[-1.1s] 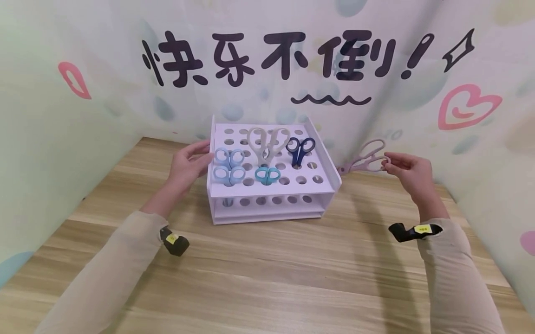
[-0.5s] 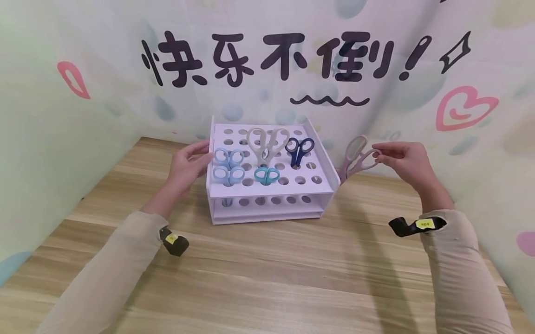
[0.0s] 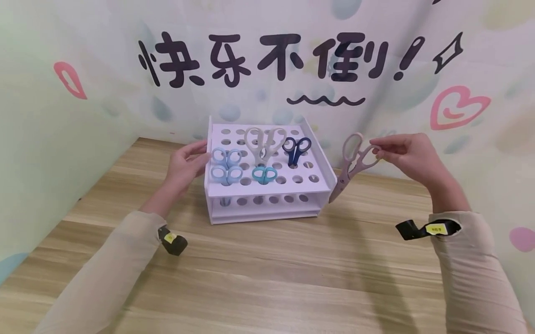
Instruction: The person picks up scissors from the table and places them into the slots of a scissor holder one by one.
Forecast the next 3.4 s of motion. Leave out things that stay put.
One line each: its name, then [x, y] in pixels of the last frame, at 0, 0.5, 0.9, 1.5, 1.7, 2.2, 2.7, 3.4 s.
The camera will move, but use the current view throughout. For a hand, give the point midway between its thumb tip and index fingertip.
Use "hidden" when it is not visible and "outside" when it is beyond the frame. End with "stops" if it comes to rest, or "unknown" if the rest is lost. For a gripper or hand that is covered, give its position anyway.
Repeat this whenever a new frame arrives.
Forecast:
large pink scissors: [349, 172] [351, 173] [341, 168] [321, 150] [314, 141] [307, 148] [303, 161] [302, 165]
right hand: [372, 150] [376, 145] [368, 137] [348, 107] [342, 100] [330, 111] [321, 128] [321, 136]

